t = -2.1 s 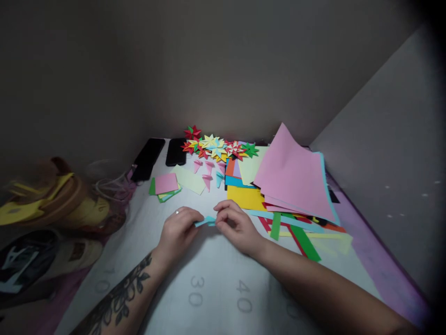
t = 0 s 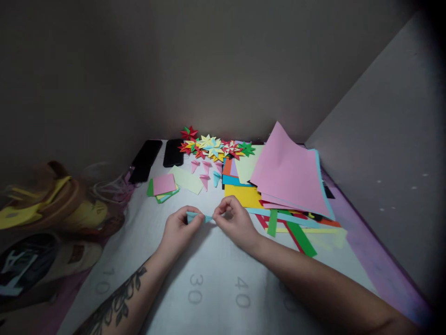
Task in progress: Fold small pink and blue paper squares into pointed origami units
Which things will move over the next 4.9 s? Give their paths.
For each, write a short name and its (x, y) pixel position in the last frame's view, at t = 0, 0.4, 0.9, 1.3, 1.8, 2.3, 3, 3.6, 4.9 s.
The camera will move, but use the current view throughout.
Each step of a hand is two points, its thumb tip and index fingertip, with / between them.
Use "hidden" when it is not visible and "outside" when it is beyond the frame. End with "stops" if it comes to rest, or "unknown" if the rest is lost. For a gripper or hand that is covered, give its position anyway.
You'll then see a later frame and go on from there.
left hand: (202, 215)/(201, 218) (204, 217)/(199, 213) (207, 225)/(206, 215) (208, 225)/(207, 217) (210, 226)/(209, 217) (206, 222)/(205, 215) (210, 227)/(206, 215) (209, 224)/(207, 215) (207, 218)/(205, 217)
right hand: (216, 215)/(221, 210) (216, 220)/(207, 223) (216, 220)/(209, 218) (213, 218)/(209, 218) (213, 218)/(213, 222) (212, 223)/(206, 225) (213, 217)/(215, 214) (214, 220)/(215, 213) (209, 225)/(204, 219)

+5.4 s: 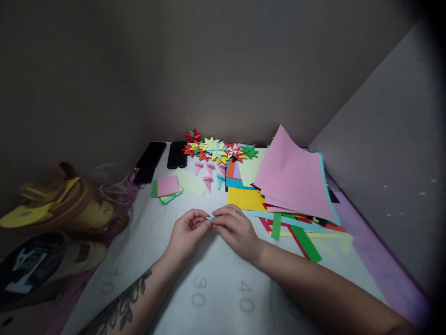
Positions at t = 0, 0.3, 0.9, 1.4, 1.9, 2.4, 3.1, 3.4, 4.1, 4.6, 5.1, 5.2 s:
light blue folded origami unit: (211, 219) (214, 219) (213, 222) (214, 219) (214, 218) (219, 219) (220, 219) (213, 206) (214, 213) (211, 221) (213, 219) (213, 217)
left hand: (212, 222)/(208, 218) (210, 219)/(205, 215) (210, 223)/(210, 221) (208, 225)/(210, 224) (210, 222)/(210, 221) (213, 221)/(205, 220) (214, 223)/(212, 230) (207, 215)/(205, 220) (203, 213)/(199, 217) (205, 220)/(208, 218) (209, 225)/(210, 217) (208, 225)/(211, 221)
right hand: (216, 224)/(210, 224) (218, 225)/(212, 228) (219, 221)/(215, 223) (219, 221)/(217, 223) (217, 219)/(220, 219) (221, 214)/(225, 211) (220, 212)/(225, 197) (221, 207)/(227, 196) (219, 212)/(218, 211) (220, 218)/(214, 219) stops

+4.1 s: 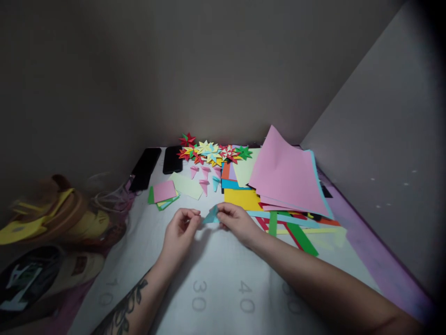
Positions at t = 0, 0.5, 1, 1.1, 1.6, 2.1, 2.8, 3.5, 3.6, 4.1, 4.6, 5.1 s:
light blue folded origami unit: (211, 216) (209, 225) (210, 222) (210, 220) (211, 217) (210, 219) (203, 215) (211, 220) (212, 221) (210, 213) (211, 220) (210, 225)
left hand: (200, 217)/(196, 221) (202, 223)/(206, 221) (207, 229)/(207, 220) (205, 228)/(208, 225) (204, 226)/(205, 226) (211, 227)/(203, 217) (199, 216)/(193, 212) (206, 220)/(206, 217) (207, 223)/(209, 218) (200, 217)/(202, 218) (204, 223)/(206, 219) (208, 226)/(209, 221)
right hand: (216, 215)/(214, 214) (217, 221)/(211, 222) (219, 222)/(213, 221) (219, 222)/(213, 222) (216, 219)/(216, 221) (216, 217)/(222, 215) (216, 216)/(218, 210) (219, 217)/(210, 215) (216, 216)/(212, 216) (218, 203)/(216, 212) (213, 217)/(212, 214) (214, 221)/(212, 224)

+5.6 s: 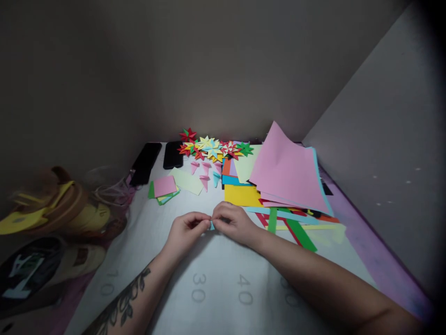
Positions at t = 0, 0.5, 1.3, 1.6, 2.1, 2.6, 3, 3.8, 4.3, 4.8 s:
light blue folded origami unit: (212, 225) (211, 225) (209, 222) (211, 218) (212, 220) (209, 218) (207, 214) (200, 187) (196, 187) (196, 187)
left hand: (210, 223)/(211, 222) (210, 222)/(210, 224) (210, 218)/(207, 215) (213, 227)/(204, 206) (211, 220)/(202, 210) (200, 212)/(192, 206) (213, 227)/(208, 216) (192, 225)/(197, 219) (189, 226)/(193, 220) (157, 207)/(166, 196)
right hand: (215, 221)/(213, 225) (215, 220)/(213, 224) (215, 219)/(216, 218) (217, 215)/(220, 213) (213, 216)/(213, 212) (217, 215)/(219, 220) (213, 222)/(218, 225) (216, 188)/(218, 196) (208, 198)/(209, 200) (183, 198)/(178, 199)

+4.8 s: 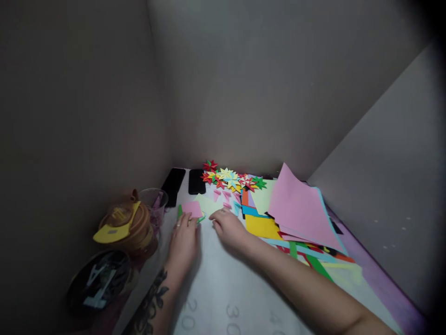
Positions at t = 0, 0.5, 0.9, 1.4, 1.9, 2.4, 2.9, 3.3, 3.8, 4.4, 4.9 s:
light blue paper square: hidden hidden hidden (201, 214) (201, 214) (201, 214) (200, 212) (202, 210) (216, 226) stops
light blue paper square: hidden hidden hidden hidden hidden hidden hidden hidden (201, 215) (199, 216) (212, 204)
left hand: (191, 229)/(197, 219) (195, 221)/(192, 210) (195, 219)/(191, 209) (190, 213)/(189, 205) (196, 220)/(197, 211) (197, 217)/(195, 212) (191, 213)/(192, 218) (189, 215)/(191, 211) (197, 221)/(195, 213) (196, 221)/(194, 213) (186, 222)/(194, 220)
right hand: (215, 222)/(210, 223) (211, 225)/(208, 219) (211, 226)/(206, 219) (213, 229)/(203, 224) (211, 225)/(205, 218) (211, 224)/(203, 215) (209, 223)/(201, 212) (210, 218)/(202, 209) (213, 213)/(210, 216) (205, 220)/(202, 217) (223, 206)/(218, 205)

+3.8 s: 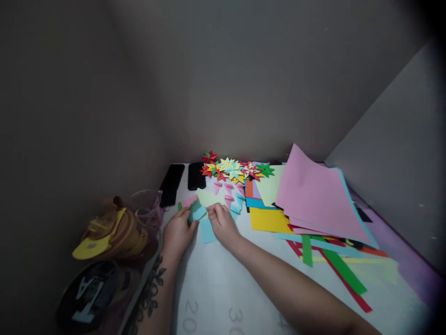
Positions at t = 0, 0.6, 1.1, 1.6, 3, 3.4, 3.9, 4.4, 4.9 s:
light blue paper square: (199, 213) (197, 215) (207, 202) (247, 243) (249, 241) (248, 243) stops
left hand: (195, 220)/(193, 211) (195, 220)/(193, 211) (184, 221)/(193, 218) (222, 241)/(234, 237) (243, 246)/(241, 243) (241, 245)/(241, 250) (242, 246)/(239, 254) stops
right hand: (210, 211)/(208, 214) (203, 218)/(200, 215) (219, 204)/(214, 203) (260, 240)/(250, 240) (256, 239)/(260, 243) (257, 241)/(261, 244) (257, 242)/(261, 244) (256, 242)/(262, 245) (256, 240)/(261, 237)

